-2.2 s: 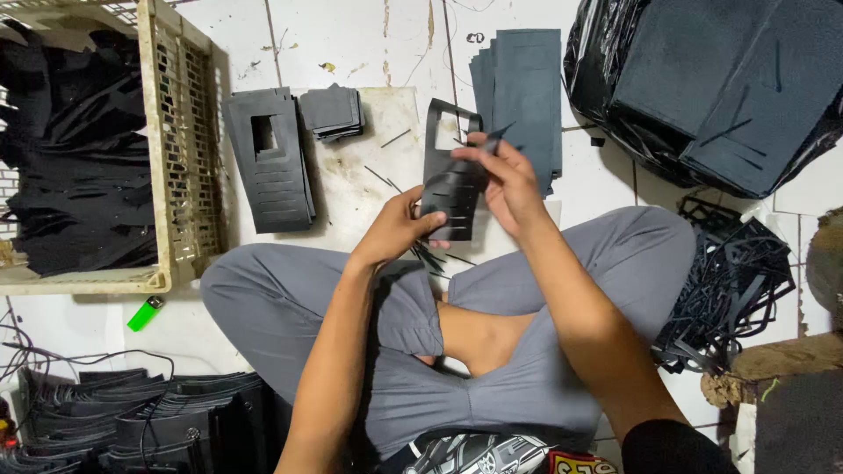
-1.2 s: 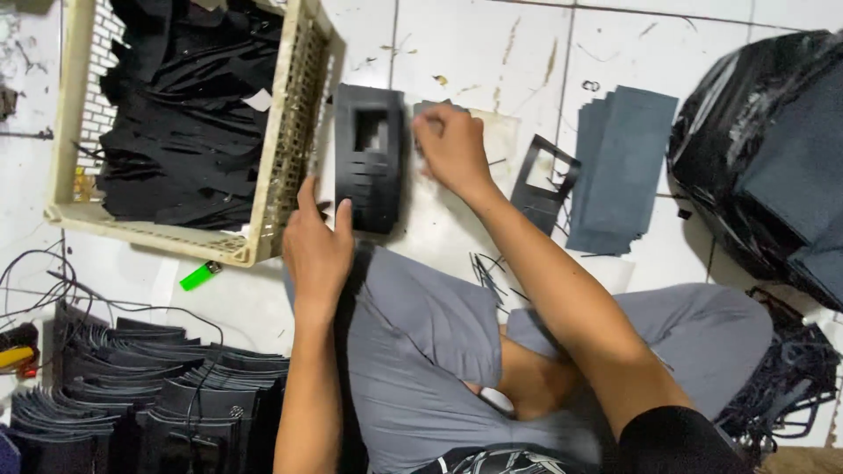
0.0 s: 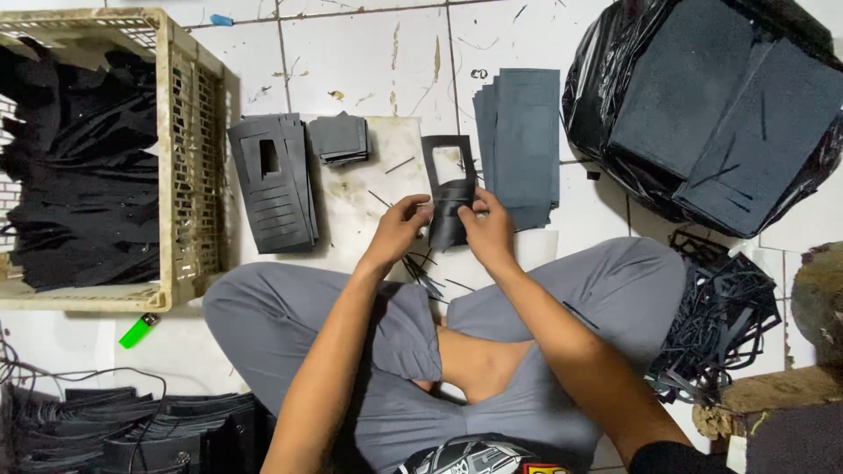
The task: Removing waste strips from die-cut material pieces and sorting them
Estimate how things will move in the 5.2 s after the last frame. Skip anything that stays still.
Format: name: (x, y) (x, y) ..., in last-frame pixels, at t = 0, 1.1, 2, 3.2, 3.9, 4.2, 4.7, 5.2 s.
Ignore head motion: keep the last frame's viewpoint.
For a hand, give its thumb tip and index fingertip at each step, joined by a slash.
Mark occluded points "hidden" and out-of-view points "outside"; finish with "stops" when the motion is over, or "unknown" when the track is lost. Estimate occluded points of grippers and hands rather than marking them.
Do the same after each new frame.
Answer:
black slotted panel with window: (449, 192) (434, 207) (421, 210) (436, 212) (436, 216) (433, 221) stops
left hand: (430, 212)/(429, 199) (420, 197)/(437, 200) (403, 191)/(406, 195) (430, 209)/(430, 218) (441, 210)/(435, 215) (430, 209)/(434, 221) (439, 212)/(433, 216) (428, 207)/(429, 222)
right hand: (465, 210)/(478, 196) (429, 225)/(445, 201) (442, 227)/(450, 238) (439, 227)/(441, 226) (445, 219)/(445, 220) (440, 223)/(438, 223) (440, 226)/(440, 225) (439, 229)/(440, 230)

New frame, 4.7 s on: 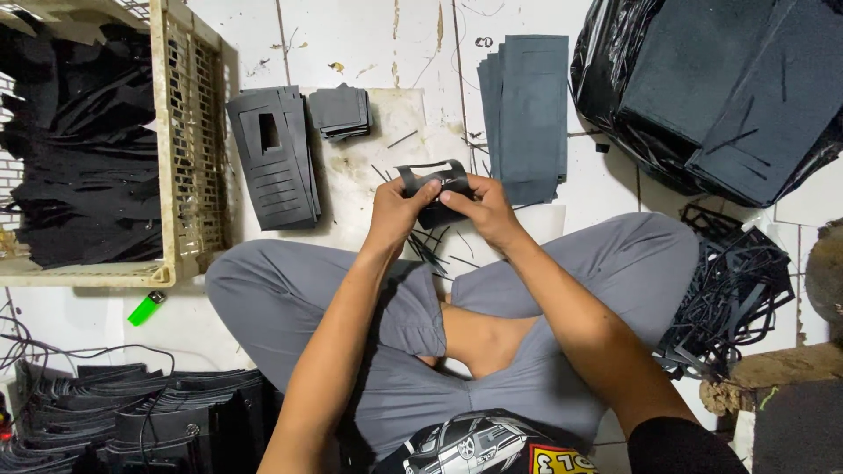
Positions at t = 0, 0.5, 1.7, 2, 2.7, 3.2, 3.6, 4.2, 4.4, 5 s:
left hand: (441, 183)/(435, 188) (429, 179)/(431, 194) (410, 165)/(412, 173) (421, 171)/(423, 180) (430, 178)/(433, 202) (443, 182)/(440, 197) (430, 181)/(433, 197) (440, 181)/(437, 189) (441, 186)/(440, 191) (433, 181)/(440, 186)
right hand: (442, 197)/(441, 197) (440, 200)/(441, 201) (484, 162)/(484, 159) (456, 184)/(444, 188) (435, 209)/(440, 212) (450, 200)/(445, 196) (439, 204)/(436, 202) (443, 195)/(448, 190) (449, 190)/(448, 189) (449, 186)/(461, 171)

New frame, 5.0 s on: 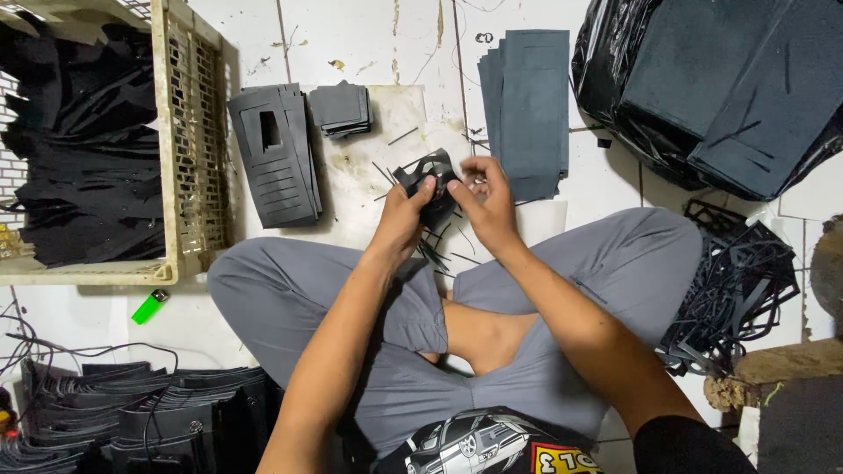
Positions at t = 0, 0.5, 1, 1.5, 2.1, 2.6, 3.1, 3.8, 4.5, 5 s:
left hand: (433, 177)/(440, 182) (447, 180)/(442, 185) (439, 180)/(439, 185) (435, 175)/(432, 181) (416, 174)/(417, 182) (444, 193)/(435, 191) (456, 192)/(442, 178) (443, 196)/(435, 177) (443, 184)/(433, 173) (429, 179)/(421, 175)
right hand: (449, 182)/(460, 167) (444, 195)/(445, 196) (449, 191)/(446, 196) (439, 190)/(441, 185) (432, 206)/(432, 209) (463, 179)/(460, 178) (446, 187)/(452, 187) (490, 165)/(486, 174) (445, 194)/(447, 193) (441, 196)/(442, 195)

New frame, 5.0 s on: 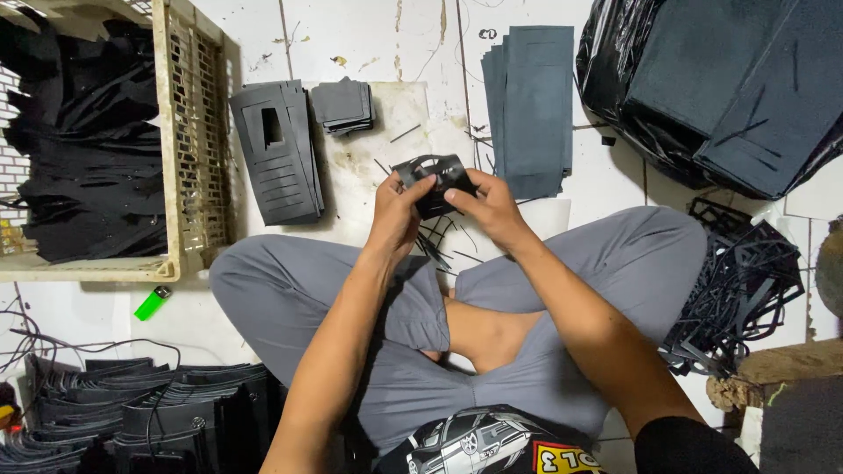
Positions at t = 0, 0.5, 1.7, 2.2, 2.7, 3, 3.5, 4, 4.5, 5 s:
black slotted panel with window: (436, 180) (434, 177) (434, 168) (441, 173) (435, 170) (427, 165) (429, 166) (436, 166) (426, 163) (427, 162)
left hand: (432, 176)/(425, 172) (442, 177)/(432, 170) (442, 177)/(433, 167) (449, 184)/(438, 171) (441, 175)/(433, 168) (436, 175)/(430, 168) (429, 171)/(423, 169) stops
right hand: (445, 193)/(445, 192) (454, 184)/(467, 160) (454, 195)/(448, 186) (451, 185)/(454, 189) (458, 181)/(463, 165) (448, 182)/(443, 177) (487, 167)/(486, 167) (455, 186)/(454, 194) (443, 194)/(445, 197) (449, 183)/(444, 183)

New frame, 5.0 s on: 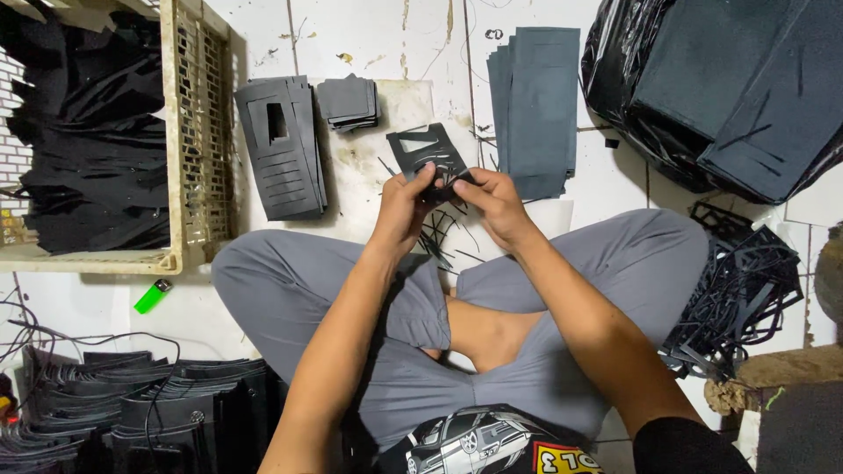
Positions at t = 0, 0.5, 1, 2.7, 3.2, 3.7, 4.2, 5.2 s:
black slotted panel with window: (429, 161) (428, 152) (428, 162) (281, 150) stops
blue-gray and black die-cut sheet: (547, 100) (547, 100) (547, 100) (547, 100) (542, 111) (541, 112) (529, 122) (439, 218)
left hand: (433, 163)/(436, 177) (456, 179)/(446, 174) (440, 184)/(430, 160) outside unknown
right hand: (453, 180)/(448, 181) (456, 179)/(456, 179) (484, 179)/(476, 207) (484, 166)/(480, 153) (559, 166)/(568, 155) (553, 175)/(578, 160) (546, 177)/(553, 168) (461, 233)/(464, 217)

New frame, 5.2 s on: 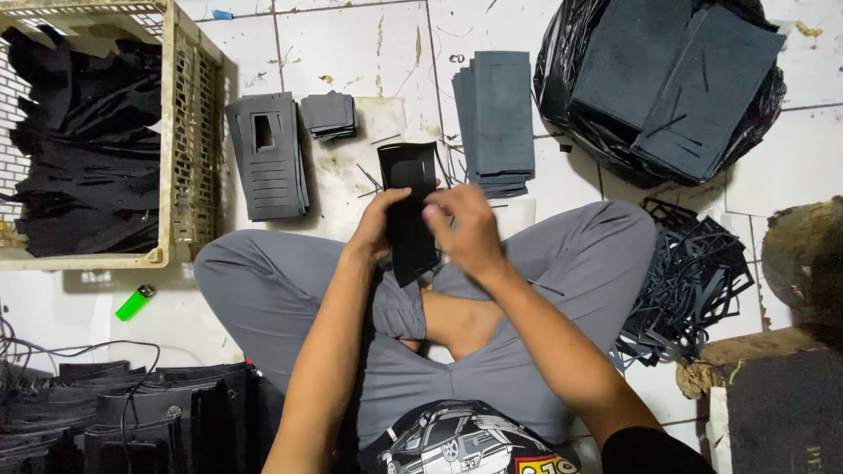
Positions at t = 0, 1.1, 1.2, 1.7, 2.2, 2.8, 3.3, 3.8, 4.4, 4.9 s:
blue-gray and black die-cut sheet: (410, 211) (406, 236) (406, 238) (382, 218) (390, 222) (338, 189) (390, 226) (424, 235) (462, 226) (452, 216)
long thin black waste strip: hidden (463, 219) (453, 216) (458, 218) (455, 190) hidden hidden hidden hidden hidden
small dark rectangular cutout: hidden (388, 176) (379, 177) (304, 178) (324, 175) (264, 196) (343, 169) (393, 183) (396, 182) (425, 196)
left hand: (405, 183)/(417, 192) (415, 180)/(414, 177) (405, 178)/(405, 178) (319, 162)/(331, 162) (335, 162)/(346, 162) (267, 175)/(284, 173) (339, 167)/(364, 159) (391, 176)/(414, 183) (390, 175)/(415, 173) (434, 203)/(432, 226)
right hand: (426, 212)/(428, 198) (512, 163)/(501, 177) (507, 173)/(499, 190) (481, 192)/(486, 206) (435, 211)/(447, 187) (454, 237)/(467, 246) (445, 189)/(463, 206) (477, 195)/(463, 204) (460, 206)/(471, 223) (472, 175)/(476, 160)

